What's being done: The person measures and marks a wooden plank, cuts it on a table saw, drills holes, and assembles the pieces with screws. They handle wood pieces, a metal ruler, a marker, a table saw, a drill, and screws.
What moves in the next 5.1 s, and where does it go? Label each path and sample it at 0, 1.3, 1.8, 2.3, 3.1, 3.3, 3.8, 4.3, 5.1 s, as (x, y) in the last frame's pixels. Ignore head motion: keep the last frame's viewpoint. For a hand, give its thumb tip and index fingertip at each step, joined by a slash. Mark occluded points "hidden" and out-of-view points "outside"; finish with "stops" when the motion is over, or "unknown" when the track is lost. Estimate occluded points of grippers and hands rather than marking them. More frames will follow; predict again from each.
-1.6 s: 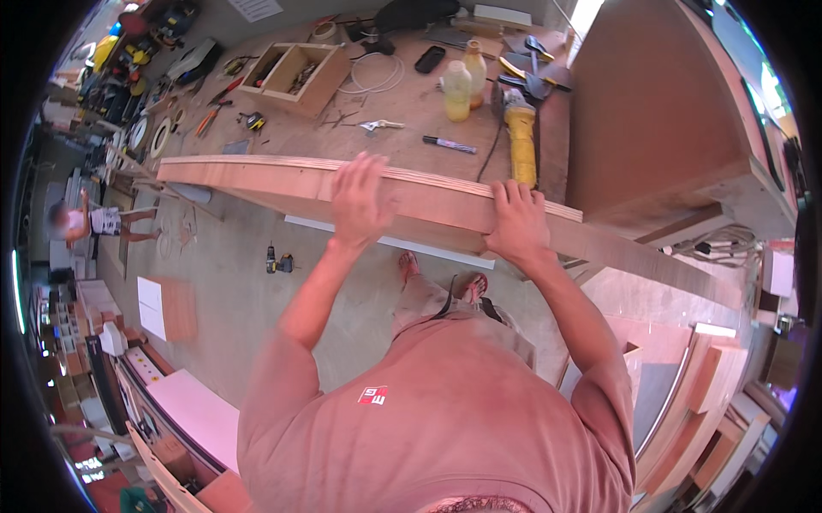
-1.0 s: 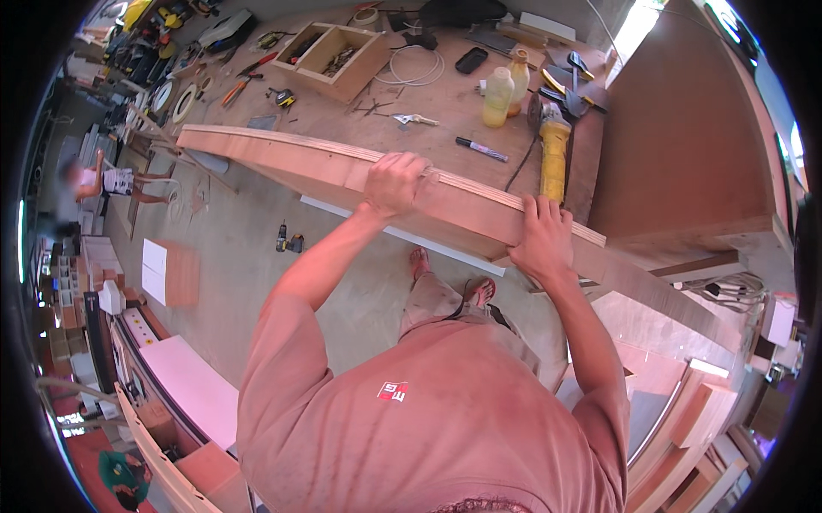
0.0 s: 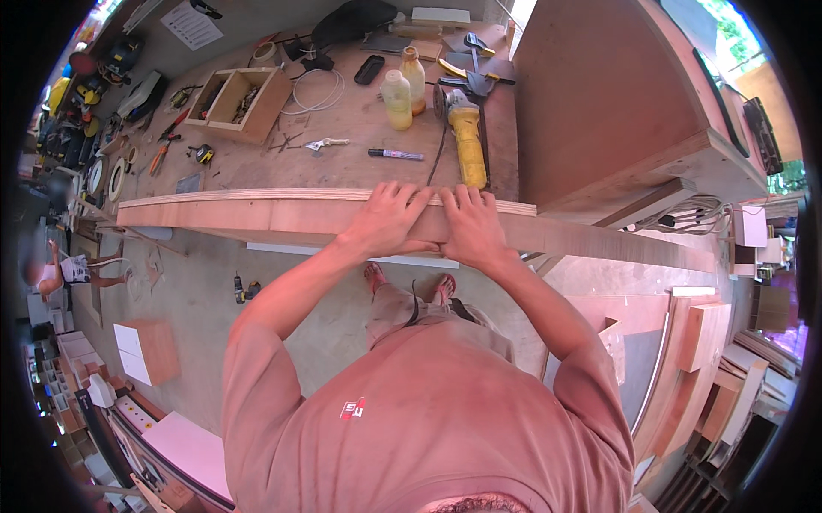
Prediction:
long thin plywood strip: (469, 224) (485, 227) (502, 225) (500, 227) stops
marker pen: (397, 154) (532, 430) (573, 457) (575, 368) (563, 277) (582, 257) (571, 216) (567, 215) (593, 220)
left hand: (432, 247)/(428, 190) (417, 248)/(416, 190) (404, 242)/(407, 185) (404, 242)/(406, 184) (414, 249)/(416, 190) stops
right hand: (438, 242)/(445, 193) (526, 463)/(509, 433) (601, 480)/(573, 455) (608, 474)/(575, 435) (569, 274)/(556, 255) (563, 253)/(561, 233) (549, 215)/(544, 211) (545, 217)/(543, 215) (571, 221)/(566, 223)

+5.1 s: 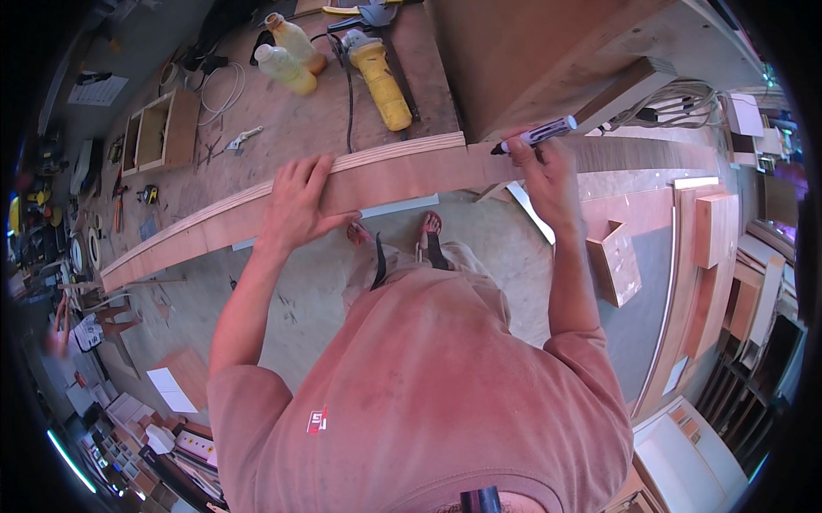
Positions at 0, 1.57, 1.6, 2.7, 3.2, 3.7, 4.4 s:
long thin plywood strip: (437, 172) (424, 178) (431, 174) (399, 177) (380, 183) (370, 185) (360, 184)
marker pen: (537, 135) (439, 179) (430, 171) (382, 148) (375, 144) (357, 95) (304, 111)
black marker cap: (483, 500) (399, 171) (397, 167) (361, 154) (352, 154) (332, 109) (261, 124)
left hand: (351, 214)/(329, 155) (354, 218)/(331, 161) (355, 219)/(332, 160) (359, 214)/(353, 169) (366, 211)/(361, 167) (380, 207)/(371, 160) (386, 205)/(387, 165)
right hand: (511, 140)/(511, 142) (398, 206)/(404, 181) (391, 180)/(400, 162) (389, 158)/(384, 139) (365, 156)/(371, 140) (357, 103)/(364, 94) (340, 106)/(344, 87)

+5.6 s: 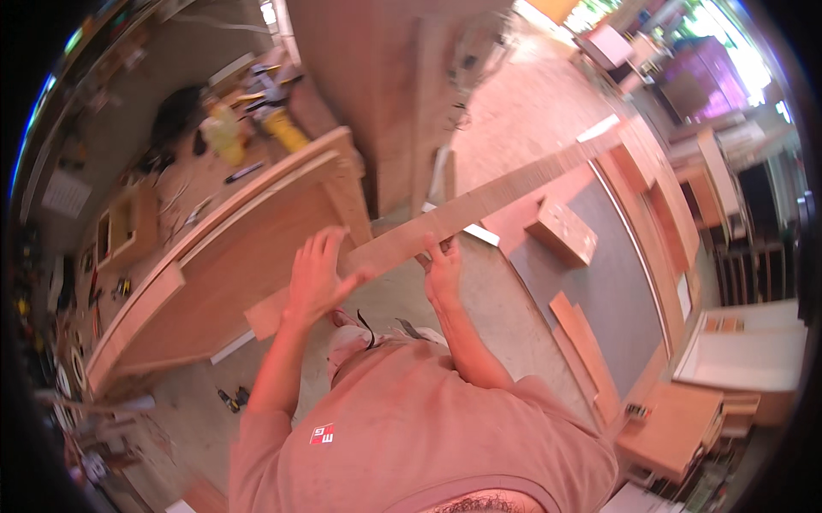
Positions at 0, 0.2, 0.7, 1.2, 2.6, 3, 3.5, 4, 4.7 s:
long thin plywood strip: (452, 215) (533, 236) (591, 219) (622, 182) (589, 25) (565, 7) outside outside outside
left hand: (372, 274)/(344, 231) (424, 306)/(405, 267) (467, 260)/(467, 228) (567, 190)/(574, 175) (526, 45)/(519, 32) (524, 32)/(511, 27) (517, 18)/(504, 16) outside outside
right hand: (429, 235)/(434, 227) (474, 256)/(478, 246) (589, 239)/(577, 234) (653, 247)/(642, 243) (581, 42)/(577, 47) (556, 23)/(553, 26) (526, 1)/(523, 4) outside (567, 43)/(566, 46)

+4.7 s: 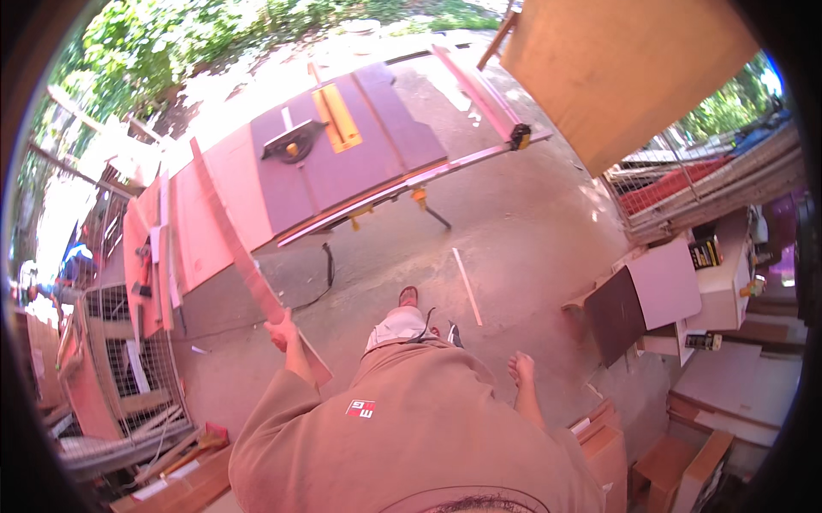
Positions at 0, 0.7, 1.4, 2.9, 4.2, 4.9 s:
long thin plywood strip: (244, 260) (238, 217) stops
aluminium table saw rip fence: (479, 94) (479, 94) (470, 86) (464, 94) (460, 106) (459, 102)
left hand: (287, 308)/(270, 321) (514, 180)/(509, 184) (493, 172)/(496, 180) (520, 193)/(511, 202) (510, 212)/(504, 211) (512, 203)/(506, 204)
right hand: (517, 352)/(515, 353) (552, 286)/(549, 289) (602, 175)/(601, 178) (408, 62)/(414, 70) (406, 50)/(412, 62) (408, 47)/(414, 59)

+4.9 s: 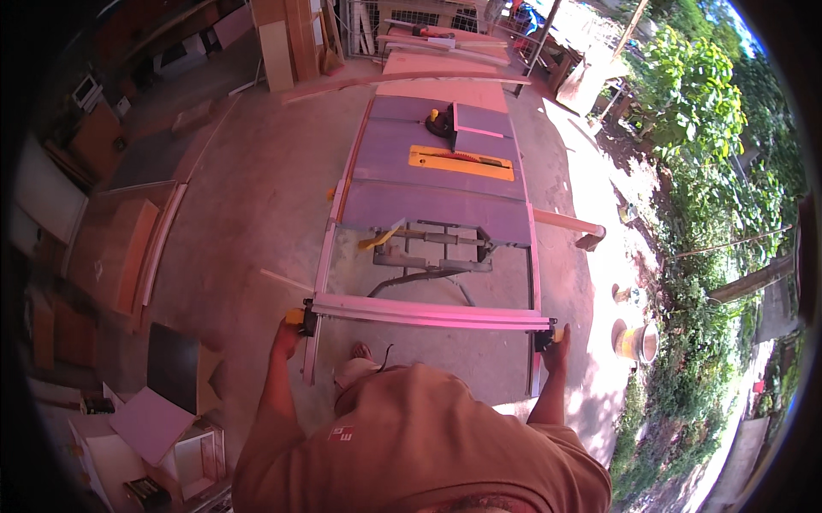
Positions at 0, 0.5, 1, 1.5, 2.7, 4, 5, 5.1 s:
aluminium table saw rip fence: (430, 315) (434, 316) (438, 316) (436, 317) (438, 317) (441, 308) (274, 390) (259, 399)
left hand: (298, 317)/(302, 312) (311, 323)/(316, 318) (318, 323)/(315, 316) (311, 331)/(311, 320) (319, 331)/(316, 318) (309, 304)/(317, 306) (215, 496)/(221, 491) (224, 507)/(229, 502)
right hand: (570, 325)/(550, 329) (574, 325)/(555, 327) (579, 327)/(563, 327) (578, 322)/(569, 327) (580, 322)/(569, 326) (573, 320)/(571, 316) (402, 232)/(387, 232) (342, 235)/(339, 235)

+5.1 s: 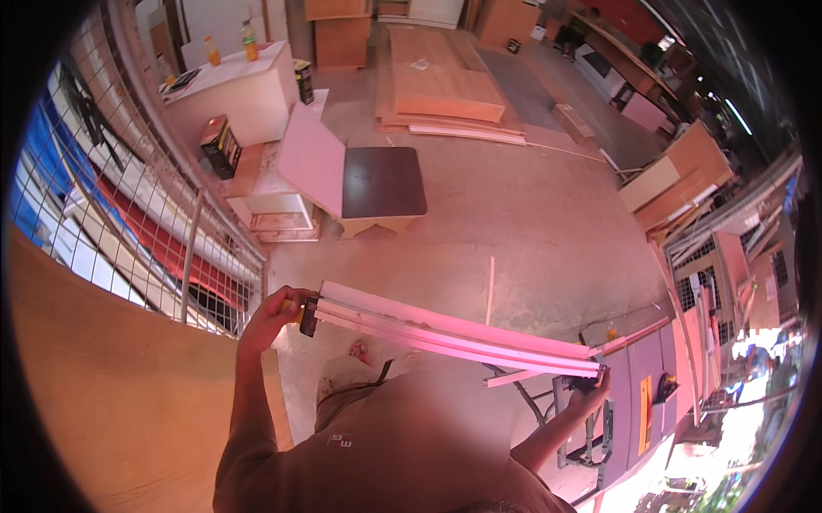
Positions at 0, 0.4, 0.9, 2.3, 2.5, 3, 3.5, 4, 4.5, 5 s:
long thin plywood strip: (679, 321) (679, 321) (679, 321) (679, 321) (679, 321) (679, 321) (679, 321) (685, 338) stops
aluminium table saw rip fence: (456, 336) (389, 316) (364, 301) (364, 170) hidden hidden hidden hidden hidden hidden
left hand: (295, 302)/(301, 306) (264, 353)/(263, 344) (281, 349)/(283, 342) (393, 215)/(383, 221) (425, 186)/(416, 189) (534, 183)/(526, 188) (614, 227)/(610, 224) (642, 300)/(652, 298) (645, 282)/(655, 286) (659, 305)/(657, 308)
right hand: (610, 370)/(605, 364) (521, 274)/(524, 271) (443, 233)/(450, 235) (470, 305)/(465, 314) (528, 254)/(523, 262) (504, 319)/(498, 318) (619, 311)/(613, 314) (621, 322)/(614, 326) (636, 365)/(630, 370) (643, 349)/(637, 354)

